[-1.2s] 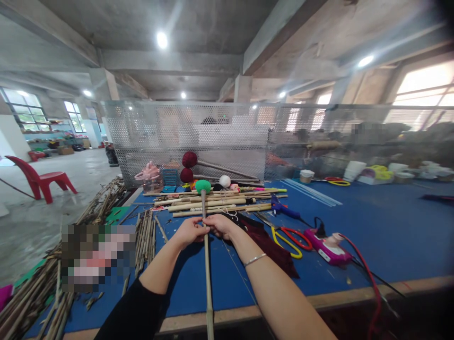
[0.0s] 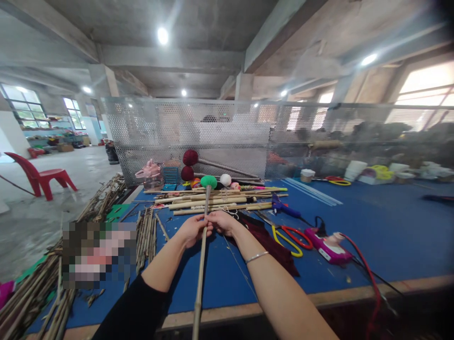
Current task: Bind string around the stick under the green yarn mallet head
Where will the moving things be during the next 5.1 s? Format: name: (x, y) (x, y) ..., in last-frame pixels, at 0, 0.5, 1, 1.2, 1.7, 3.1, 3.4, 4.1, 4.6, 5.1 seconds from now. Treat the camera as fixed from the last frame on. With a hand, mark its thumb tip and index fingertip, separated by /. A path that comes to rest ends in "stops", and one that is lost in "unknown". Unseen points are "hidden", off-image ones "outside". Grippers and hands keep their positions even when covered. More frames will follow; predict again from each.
bamboo mallet with green yarn head: (204, 247) (198, 239) (195, 238) (192, 241) (191, 248) (194, 248) (195, 248) (192, 250) stops
thin grey string: (235, 259) (233, 255) (230, 251) (230, 252) (215, 252) (223, 253) (226, 256) stops
left hand: (212, 221)/(212, 218) (203, 211)/(205, 211) (203, 207)/(206, 209) (202, 209)/(204, 214) (200, 217)/(200, 224) (198, 219)/(199, 226) stops
right hand: (204, 215)/(208, 221) (205, 213)/(208, 216) (202, 213)/(206, 218) (200, 217)/(207, 221) (202, 213)/(205, 213) (203, 221)/(194, 220) (202, 221)/(195, 220) (202, 223)/(195, 220) (205, 222)/(199, 219) (200, 219)/(200, 221)

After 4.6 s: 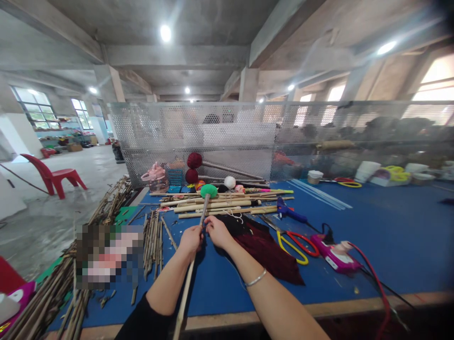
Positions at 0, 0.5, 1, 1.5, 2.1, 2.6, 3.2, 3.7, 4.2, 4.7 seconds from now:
bamboo mallet with green yarn head: (194, 256) (195, 257) (200, 257) (207, 255) (207, 254) (206, 256) (205, 255) stops
thin grey string: (231, 264) (230, 261) (234, 262) (236, 263) (241, 264) (241, 266) (240, 263) (240, 265) stops
left hand: (203, 226)/(204, 232) (204, 225)/(204, 235) (208, 230)/(207, 228) (212, 226)/(213, 231) (215, 230)/(219, 223) (212, 228)/(215, 231) (213, 226)/(209, 228) (207, 221)/(211, 229) (209, 224)/(213, 231) (211, 225)/(211, 229)
right hand: (210, 227)/(204, 224) (205, 224)/(204, 226) (209, 227)/(206, 227) (215, 228)/(214, 230) (217, 228)/(215, 230) (216, 227)/(214, 230) (214, 223)/(214, 226) stops

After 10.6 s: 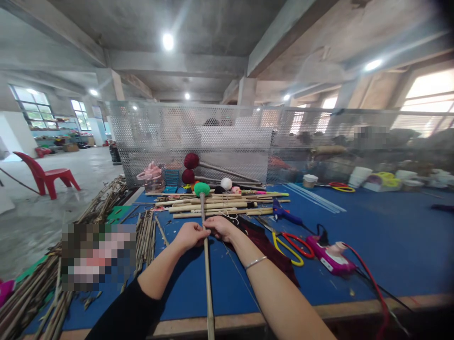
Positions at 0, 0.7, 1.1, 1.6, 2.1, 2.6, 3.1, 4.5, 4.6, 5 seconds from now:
bamboo mallet with green yarn head: (206, 252) (208, 259) (207, 257) (202, 259) (194, 256) (192, 257) (196, 257) (204, 257) (204, 257) (206, 253)
left hand: (213, 231)/(204, 236) (212, 230)/(206, 237) (213, 233)/(205, 238) (210, 235)/(208, 233) (204, 227)/(204, 228) (201, 221)/(203, 227) (207, 226)/(203, 233) (211, 231)/(207, 235) stops

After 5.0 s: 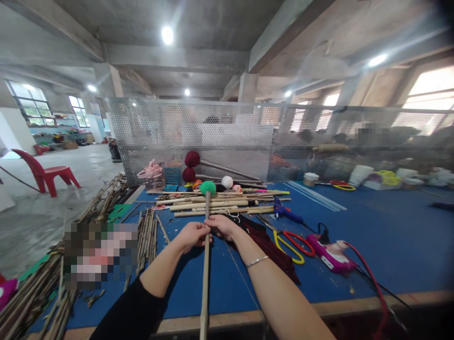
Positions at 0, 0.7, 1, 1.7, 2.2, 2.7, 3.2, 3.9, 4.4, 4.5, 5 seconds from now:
bamboo mallet with green yarn head: (207, 251) (210, 250) (209, 250) (208, 248) (205, 248) (206, 248) (205, 249) (209, 249) (196, 249) (196, 249) (205, 250)

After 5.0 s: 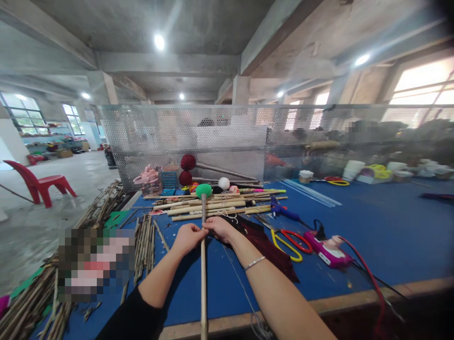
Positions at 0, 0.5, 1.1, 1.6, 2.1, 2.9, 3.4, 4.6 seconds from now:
bamboo mallet with green yarn head: (203, 253) (210, 255) (202, 256) (205, 255) (208, 256) (211, 257) (209, 256) (191, 256)
thin grey string: (233, 268) (231, 270) (231, 273) (231, 274) (232, 275) (232, 276) (233, 276) (229, 256)
left hand: (207, 230)/(201, 237) (212, 232)/(204, 236) (210, 231)/(207, 238) (211, 230)/(208, 238) (212, 234)/(203, 219) (211, 234)/(199, 218) (214, 235)/(202, 218) (198, 225)/(200, 223)
right hand: (200, 224)/(207, 228) (201, 224)/(206, 227) (203, 225)/(208, 227) (202, 225)/(209, 228) (201, 226)/(208, 227) (201, 226)/(207, 228) (201, 225)/(205, 227) (209, 220)/(211, 221)

